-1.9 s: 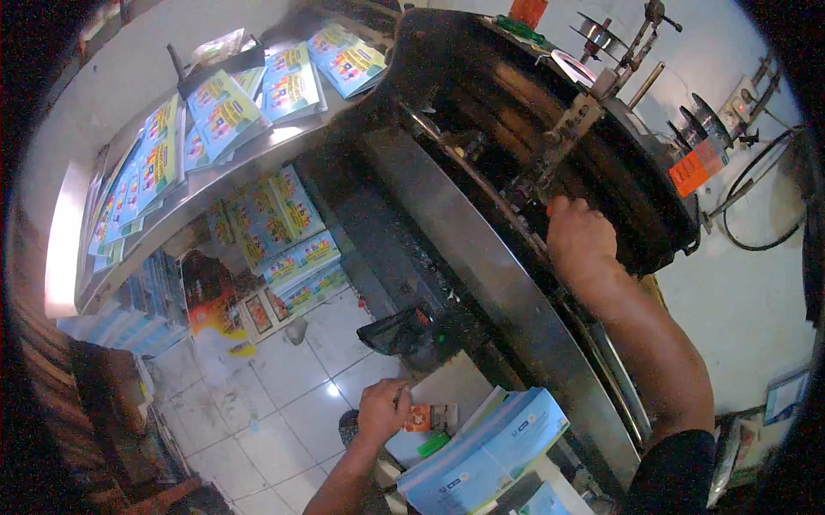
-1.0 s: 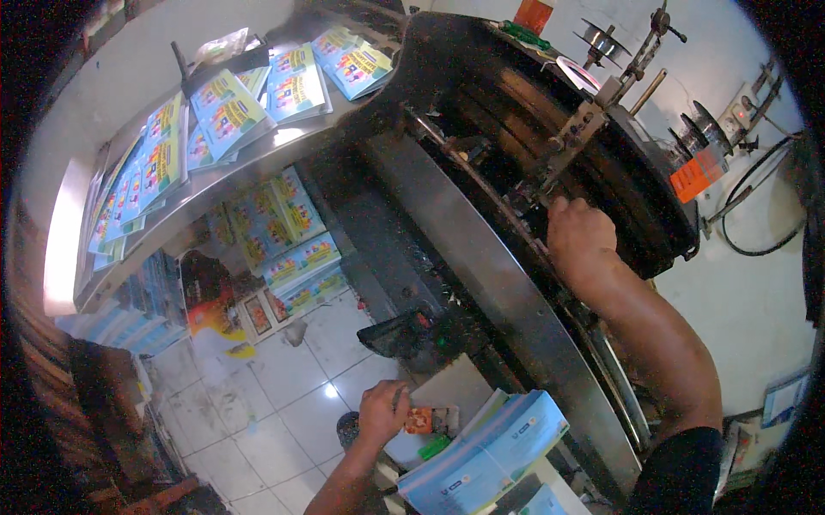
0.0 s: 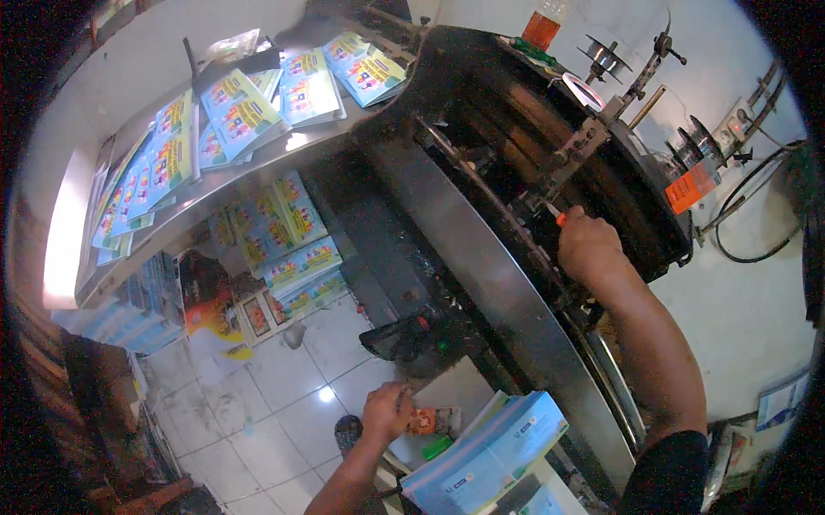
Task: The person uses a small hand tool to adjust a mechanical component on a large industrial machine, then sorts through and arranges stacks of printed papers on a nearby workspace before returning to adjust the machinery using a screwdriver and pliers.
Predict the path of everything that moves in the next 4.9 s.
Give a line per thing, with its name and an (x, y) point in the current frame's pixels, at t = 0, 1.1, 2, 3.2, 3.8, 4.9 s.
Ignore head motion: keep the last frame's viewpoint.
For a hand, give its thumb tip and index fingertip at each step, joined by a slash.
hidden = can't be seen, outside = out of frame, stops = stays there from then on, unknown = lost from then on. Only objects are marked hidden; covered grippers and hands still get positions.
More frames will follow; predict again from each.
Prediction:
right hand: (573, 237)/(579, 224) (557, 223)/(564, 225) (563, 241)/(573, 219) (558, 229)/(563, 226) (561, 232)/(566, 225) (555, 237)/(563, 231)

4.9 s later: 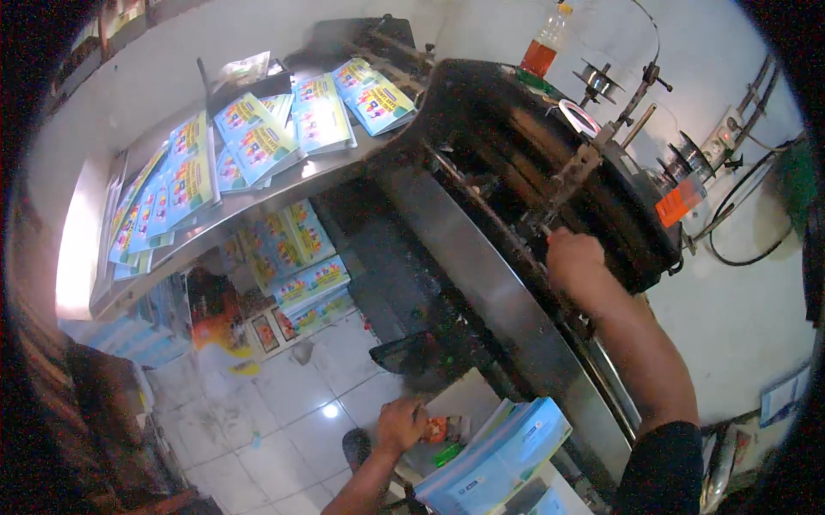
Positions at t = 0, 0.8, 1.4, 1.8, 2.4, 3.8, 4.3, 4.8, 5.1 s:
orange-handled pliers: (549, 234) (482, 274) (513, 253) (500, 265) (493, 272) (402, 355) (515, 337) (603, 361) (599, 435)
left hand: (423, 409)/(423, 401) (428, 413)/(426, 405) (434, 412)/(431, 401) (433, 414)/(429, 401) (431, 411)/(427, 402) (429, 414)/(424, 405) (427, 412)/(424, 402) (501, 348)/(490, 322) (545, 251)/(526, 216)
right hand: (554, 252)/(562, 246) (479, 270)/(468, 271) (517, 248)/(508, 245) (503, 261)/(494, 261) (496, 266)/(483, 270) (403, 368)/(407, 370) (514, 356)/(524, 341) (587, 374)/(597, 359) (589, 445)/(593, 437)

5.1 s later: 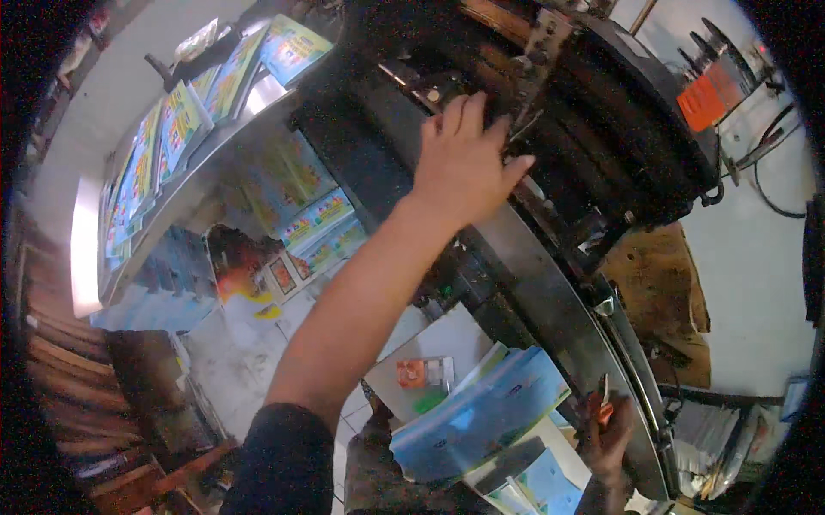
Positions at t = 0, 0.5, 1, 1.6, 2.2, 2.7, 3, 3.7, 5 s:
orange-handled pliers: (602, 407) (591, 416) (587, 420) (589, 415) (590, 416) (593, 414) (592, 410) (596, 408) (601, 417)
left hand: (525, 162)/(497, 117) (514, 154)/(503, 101) (512, 154)/(499, 97) unknown
right hand: (588, 418)/(595, 409) (574, 425)/(583, 411) (574, 428)/(572, 421) (571, 419)/(573, 415) (572, 419)/(574, 420) (576, 421)/(578, 416) (576, 417)/(576, 409) (577, 412)/(583, 417) (583, 421)/(588, 421)

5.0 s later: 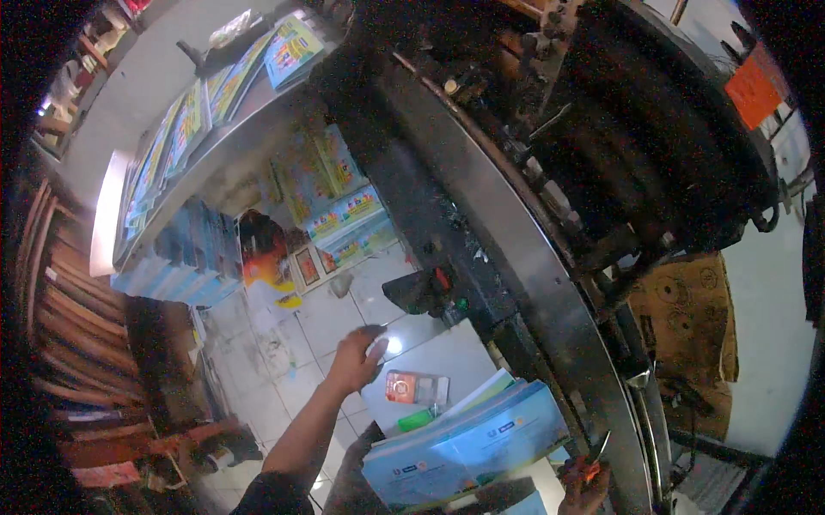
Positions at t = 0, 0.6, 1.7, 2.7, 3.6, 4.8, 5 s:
orange-handled pliers: (593, 469) (593, 447) (432, 228) (546, 480) hidden outside outside
left hand: (384, 343)/(379, 325) (391, 356)/(396, 365) (398, 361)/(398, 372) (439, 239)/(436, 238) (439, 219)/(440, 227) (363, 342)/(363, 320) (339, 368)/(332, 346)
right hand: (572, 470)/(579, 470) (580, 446)/(595, 437) (491, 210)/(477, 209) (527, 504)/(542, 490) (581, 504)/(577, 507) outside outside

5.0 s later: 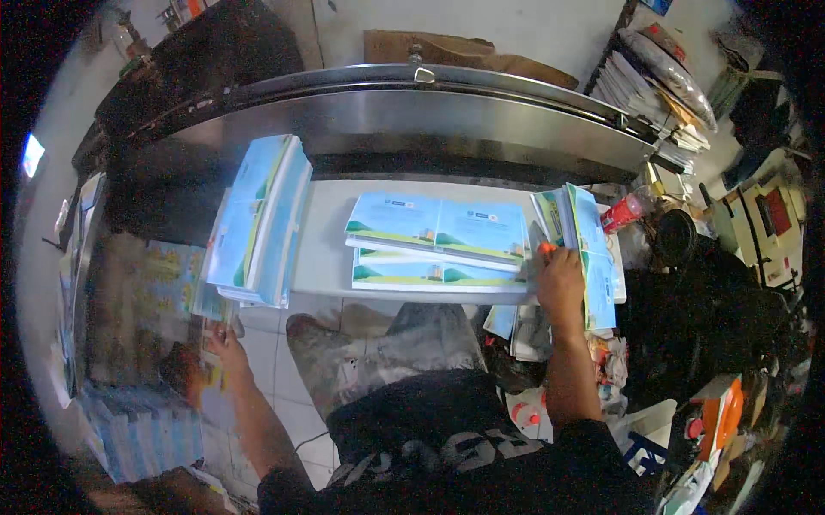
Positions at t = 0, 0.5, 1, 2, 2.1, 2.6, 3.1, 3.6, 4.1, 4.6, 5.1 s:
light blue folded booklet: (438, 227) (428, 229) (421, 235) (286, 55) (314, 85) (333, 94) stops
light blue folded booklet: (438, 269) (438, 269) (438, 269) (438, 269) (438, 269) (438, 269) (424, 263) (424, 260) (438, 237) (485, 54) (330, 94)
left hand: (224, 329)/(216, 326) (284, 358)/(273, 349) (440, 335)/(434, 304) (315, 327)/(306, 316) (283, 328)/(275, 323) (310, 349)/(303, 337) (385, 341)/(383, 323) (411, 351)/(413, 337) (451, 316)/(439, 282) (420, 333)/(413, 302) (347, 302)/(327, 276)
right hand: (543, 258)/(558, 258) (440, 275)/(437, 232) (470, 230)/(463, 216) (307, 66)/(308, 56) (325, 94)/(324, 89) (366, 158)/(366, 132) (450, 324)/(437, 270) (449, 309)/(441, 266) (464, 202)/(459, 181) (563, 65)/(550, 48) (484, 214)/(478, 191)

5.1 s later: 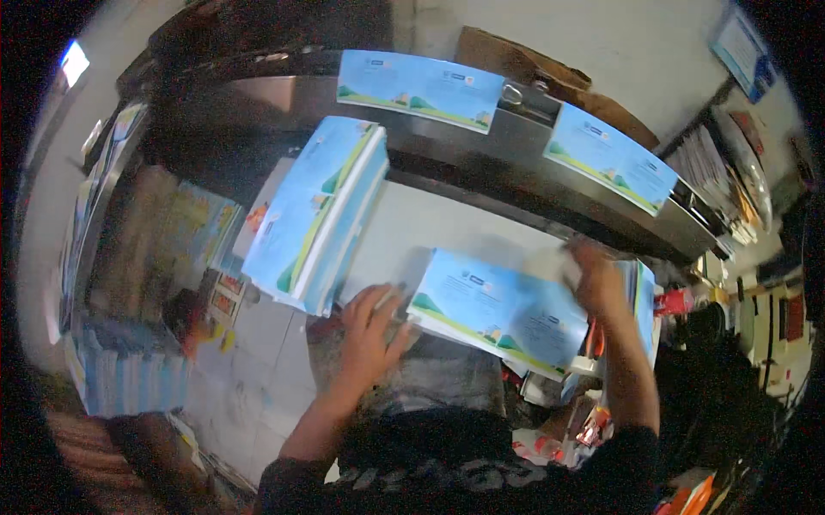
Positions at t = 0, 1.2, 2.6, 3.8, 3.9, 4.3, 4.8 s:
light blue folded booklet: (500, 309) (622, 163) (626, 166) (638, 130) (622, 159) (630, 173) (630, 173)
light blue folded booklet: hidden (483, 308) (483, 308) (483, 308) (483, 308) (483, 308) (502, 283)
left hand: (409, 327)/(398, 294) (452, 303)/(443, 256) (449, 292)/(440, 254) (442, 285)/(435, 252) (441, 286)/(434, 253) (442, 286)/(436, 253) (435, 282)/(431, 251)
right hand: (568, 278)/(570, 252) (644, 221)/(642, 197) (620, 241)/(619, 218) (660, 162)/(658, 140) (641, 189)/(639, 168) (523, 332)/(534, 285) (596, 255)/(594, 250)

